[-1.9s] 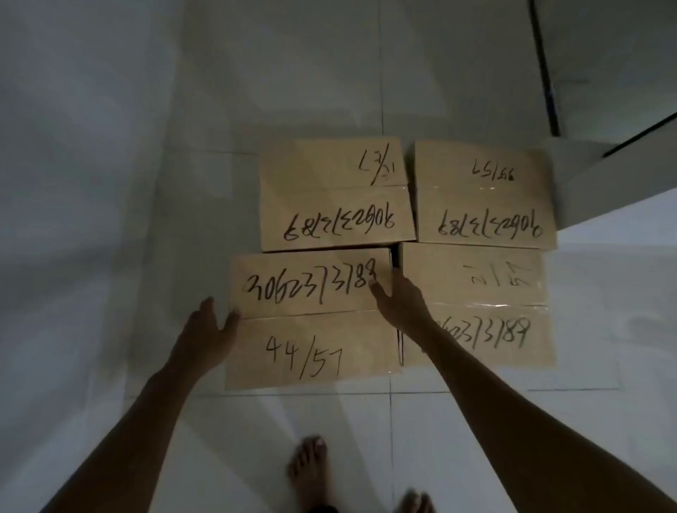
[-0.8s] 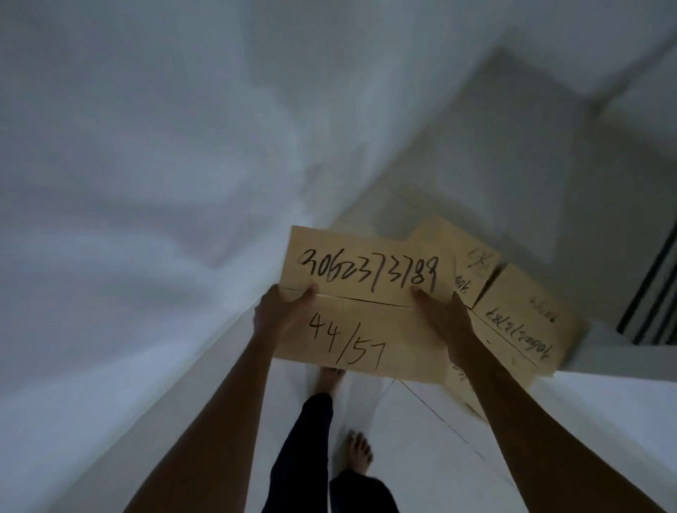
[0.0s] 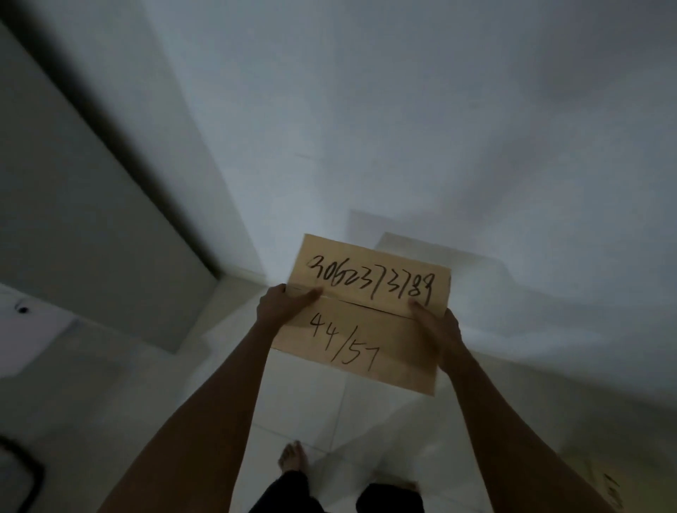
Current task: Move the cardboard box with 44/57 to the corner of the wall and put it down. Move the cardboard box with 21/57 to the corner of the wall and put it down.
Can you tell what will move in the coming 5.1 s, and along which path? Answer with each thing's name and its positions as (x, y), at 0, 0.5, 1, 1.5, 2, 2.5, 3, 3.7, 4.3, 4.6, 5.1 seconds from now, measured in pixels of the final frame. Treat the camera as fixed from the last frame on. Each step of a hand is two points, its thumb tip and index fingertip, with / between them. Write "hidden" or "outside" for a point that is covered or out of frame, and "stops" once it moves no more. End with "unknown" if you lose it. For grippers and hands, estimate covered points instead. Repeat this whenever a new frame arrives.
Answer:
cardboard box marked 44/57: (363, 310) (257, 290) (231, 288) (239, 301) (241, 299) (238, 292) (232, 289) stops
left hand: (325, 288)/(302, 298) (205, 278)/(186, 290) (193, 274)/(172, 277) (216, 291)/(203, 282) (221, 295)/(207, 283) (218, 293)/(210, 279) (275, 284)/(274, 267) (520, 444)/(527, 415) outside outside (581, 496)/(560, 481)
right hand: (408, 301)/(423, 305) (263, 283)/(314, 260) (229, 277)/(269, 269) (239, 297)/(268, 291) (242, 296)/(268, 292) (244, 289)/(272, 289) (313, 299)/(339, 301) outside outside outside outside

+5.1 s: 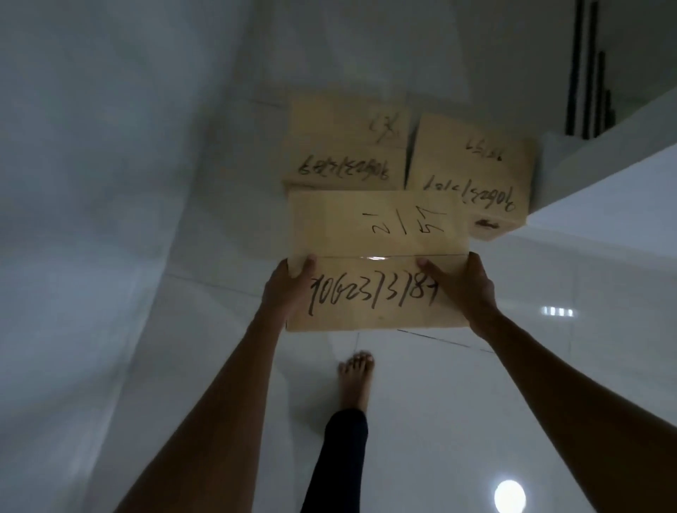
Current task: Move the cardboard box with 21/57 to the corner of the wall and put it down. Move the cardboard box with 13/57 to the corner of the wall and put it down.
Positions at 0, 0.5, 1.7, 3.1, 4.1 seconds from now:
cardboard box marked 21/57: (378, 258) outside outside outside outside
right hand: (420, 256)/(455, 254) outside outside unknown

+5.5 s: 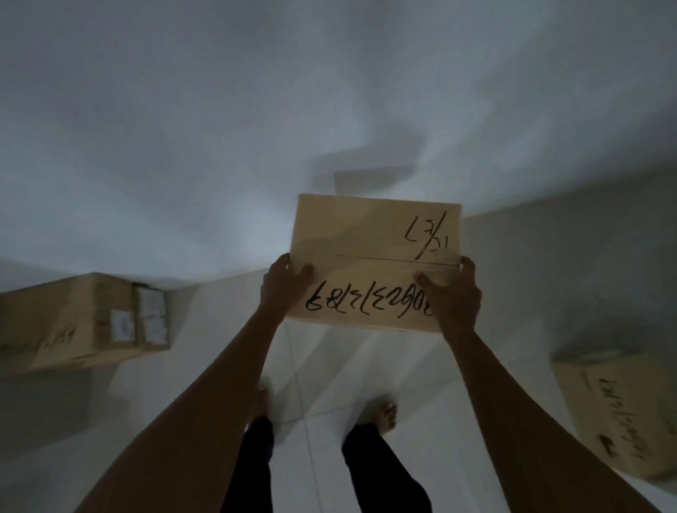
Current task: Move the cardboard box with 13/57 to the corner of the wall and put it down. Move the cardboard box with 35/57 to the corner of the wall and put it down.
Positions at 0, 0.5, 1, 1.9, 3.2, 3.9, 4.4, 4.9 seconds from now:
cardboard box marked 13/57: (376, 261) (238, 308) (215, 306) (177, 309) stops
cardboard box marked 35/57: (619, 410) (619, 410) (619, 410) (619, 410) (618, 410) (578, 329) (409, 284) (245, 298)
left hand: (314, 263)/(298, 258) (184, 337)/(167, 318) (167, 333)/(150, 315) (298, 288)/(290, 266) (637, 374)/(622, 350) (577, 307)/(564, 288) (371, 283)/(355, 266) (189, 316)/(173, 302)
right hand: (415, 272)/(455, 259) (235, 313)/(262, 298) (215, 314)/(230, 297) (364, 295)/(387, 290) (661, 444)/(668, 463) (640, 363)/(665, 375) (447, 298)/(473, 289) (263, 301)/(282, 288)

